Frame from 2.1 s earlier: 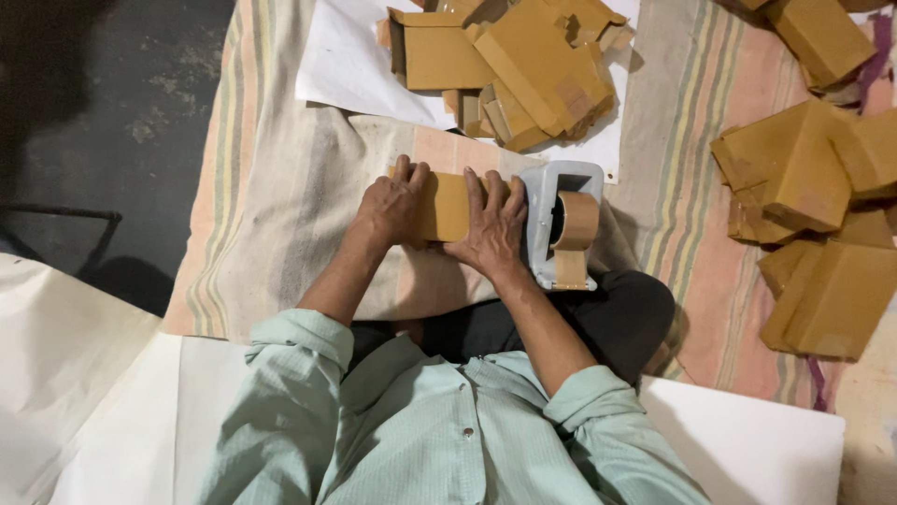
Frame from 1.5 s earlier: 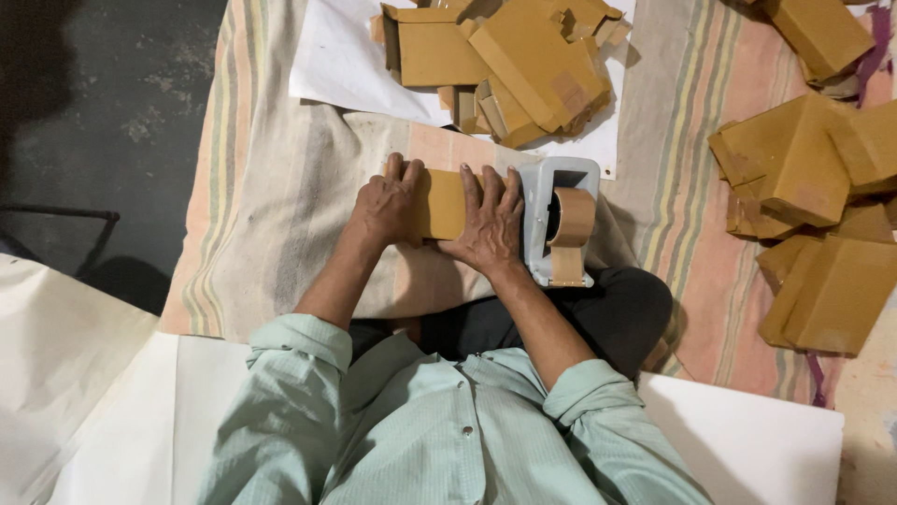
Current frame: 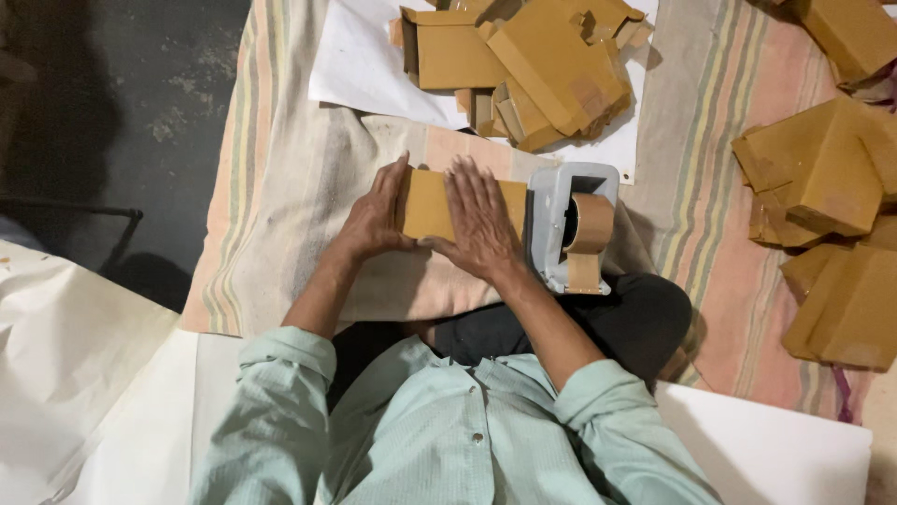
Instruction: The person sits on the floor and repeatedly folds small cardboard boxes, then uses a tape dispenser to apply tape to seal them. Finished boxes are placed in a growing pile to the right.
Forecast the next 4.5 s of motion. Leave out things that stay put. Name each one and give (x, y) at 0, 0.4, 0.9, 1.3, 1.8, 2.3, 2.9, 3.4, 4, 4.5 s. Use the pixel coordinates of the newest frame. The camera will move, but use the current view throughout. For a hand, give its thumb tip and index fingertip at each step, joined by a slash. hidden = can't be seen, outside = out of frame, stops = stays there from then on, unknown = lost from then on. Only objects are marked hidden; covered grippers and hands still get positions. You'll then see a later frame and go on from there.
brown cardboard box: (462, 208) (464, 204) (461, 204) (465, 202) (462, 202) (456, 203) (452, 208) (429, 239) (434, 224) (436, 220)
left hand: (418, 249)/(403, 149) (419, 248)/(403, 154) (415, 243)/(405, 154) (414, 218)/(403, 150) (444, 240)/(440, 167) (439, 248)/(432, 165) (426, 256)/(417, 165) (388, 232)/(367, 208) (379, 224)/(373, 215) (382, 214)/(378, 210)
right hand: (423, 239)/(458, 169) (412, 207)/(454, 154) (438, 236)/(483, 180) (397, 228)/(428, 169) (472, 188)/(482, 160) (488, 188)/(489, 163) (476, 192)/(514, 156) (472, 215)/(471, 208) (488, 230)/(480, 215) (490, 232)/(481, 215)

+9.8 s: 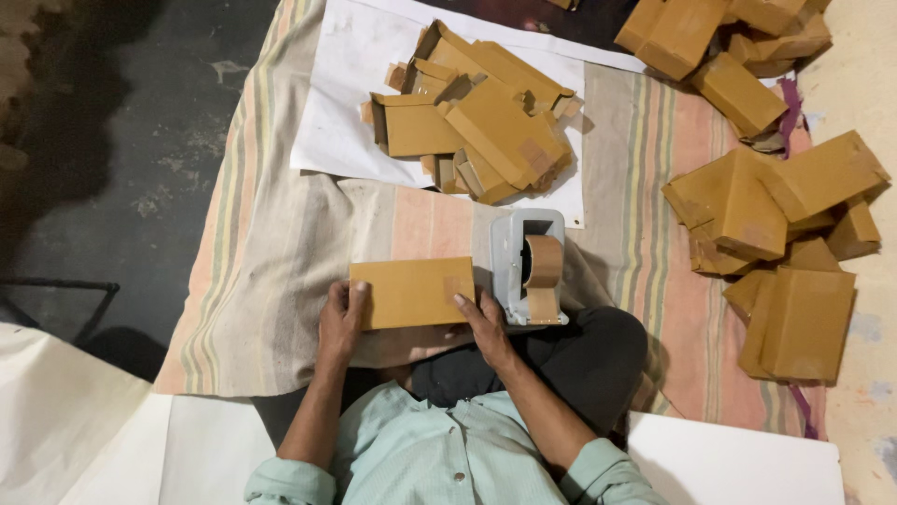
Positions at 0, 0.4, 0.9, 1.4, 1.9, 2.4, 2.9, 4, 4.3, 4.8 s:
brown cardboard box: (412, 293) (496, 251) (787, 263) (812, 276) stops
brown cardboard box with end flaps: (419, 128) (419, 128) (419, 128) (419, 128) (419, 128) (421, 149) (349, 128) (418, 335) (430, 335) (432, 357)
left hand: (357, 285)/(355, 290) (348, 281)/(368, 290) (373, 296)/(372, 299) (364, 300)/(364, 300) (379, 238)/(376, 241) (383, 158)/(372, 161) (294, 152)/(290, 146) (399, 290)/(364, 268) (413, 306)/(390, 260) (389, 290)/(405, 292)
right hand: (459, 298)/(452, 288) (570, 279)/(557, 271) (785, 310)/(761, 295) (576, 277)/(696, 241) (427, 293)/(443, 247) (435, 287)/(445, 251) (437, 291)/(448, 259) (450, 327)/(452, 309) (447, 309)/(467, 270) (450, 292)/(443, 298)

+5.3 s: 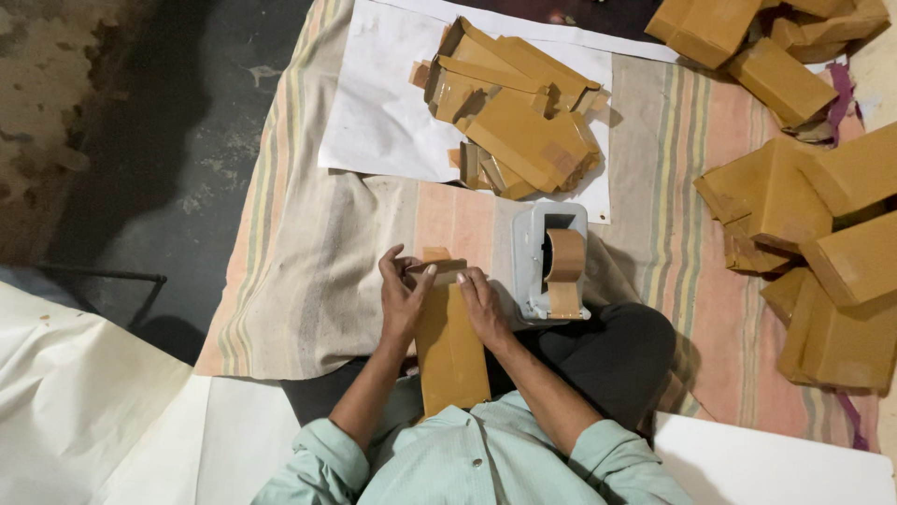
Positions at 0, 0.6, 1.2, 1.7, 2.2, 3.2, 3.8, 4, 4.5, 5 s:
brown cardboard box with end flaps: (450, 341) (453, 352) (464, 353) (467, 349) (477, 339) (479, 343) (426, 343) (417, 353) (412, 366) (396, 377)
left hand: (431, 268)/(407, 251) (442, 296)/(443, 287) (458, 312)/(456, 293) (487, 324)/(508, 304) (501, 325)/(546, 303) (497, 324)/(542, 296) (442, 347)/(396, 298) (434, 359)/(390, 308) (428, 394)/(433, 337) (399, 404)/(426, 340)
right hand: (464, 278)/(463, 278) (458, 306)/(476, 269) (474, 317)/(473, 276) (577, 299)/(583, 301) (571, 291)/(575, 310) (538, 356)/(546, 366) (475, 331)/(467, 350) (453, 339)/(458, 361) (444, 352)/(437, 364) (425, 369)/(430, 372)

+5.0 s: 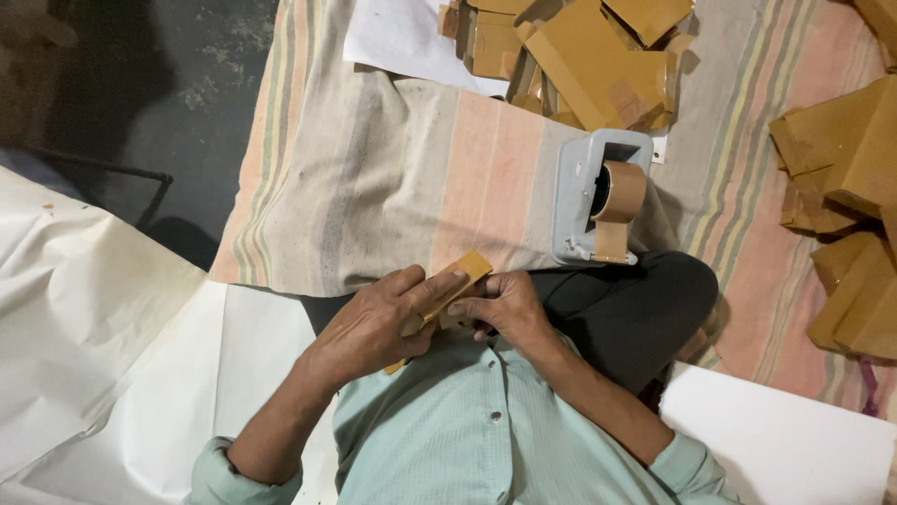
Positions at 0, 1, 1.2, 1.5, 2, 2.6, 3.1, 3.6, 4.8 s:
brown cardboard box with end flaps: (433, 309) (421, 309) (423, 305) (421, 251) (462, 263) (462, 272) (436, 261) (442, 251) (457, 204)
left hand: (427, 336)/(461, 272) (435, 310)/(418, 260) (433, 282)/(407, 254) (386, 226)/(358, 226) (398, 237)/(400, 254) (417, 251)/(403, 250) (379, 255)/(371, 237) (384, 239)/(363, 201) (424, 213)/(430, 157)
right hand: (454, 303)/(458, 305) (427, 290)/(440, 253) (424, 311)/(432, 267) (475, 271)/(481, 244) (530, 245)/(508, 236) (525, 248)/(504, 241) (512, 270)/(511, 240) (525, 278)/(522, 246) (517, 227)/(549, 189)

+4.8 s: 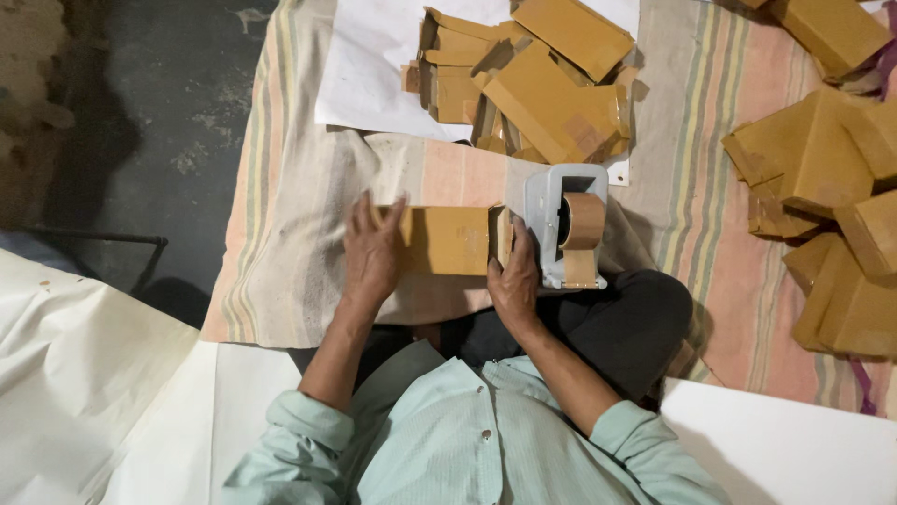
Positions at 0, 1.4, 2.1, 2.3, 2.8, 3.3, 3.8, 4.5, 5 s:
brown cardboard box with end flaps: (433, 240) (417, 241) (414, 238) (422, 237) (437, 234) (433, 249) (432, 243) (433, 229) (435, 228)
left hand: (402, 252)/(403, 198) (476, 277)/(478, 214) (472, 269)/(478, 195) (425, 251)/(386, 210) (380, 244)/(359, 222) (377, 242)/(384, 246) (375, 219)/(368, 217) (378, 192)/(378, 193) (383, 193)/(379, 187)
right hand: (494, 257)/(519, 219) (490, 239)/(491, 239) (471, 254)/(482, 239) (472, 249)/(491, 219) (487, 243)/(497, 222) (486, 233)/(491, 222) (484, 226)/(494, 204) (392, 235)/(393, 185) (440, 271)/(444, 189)

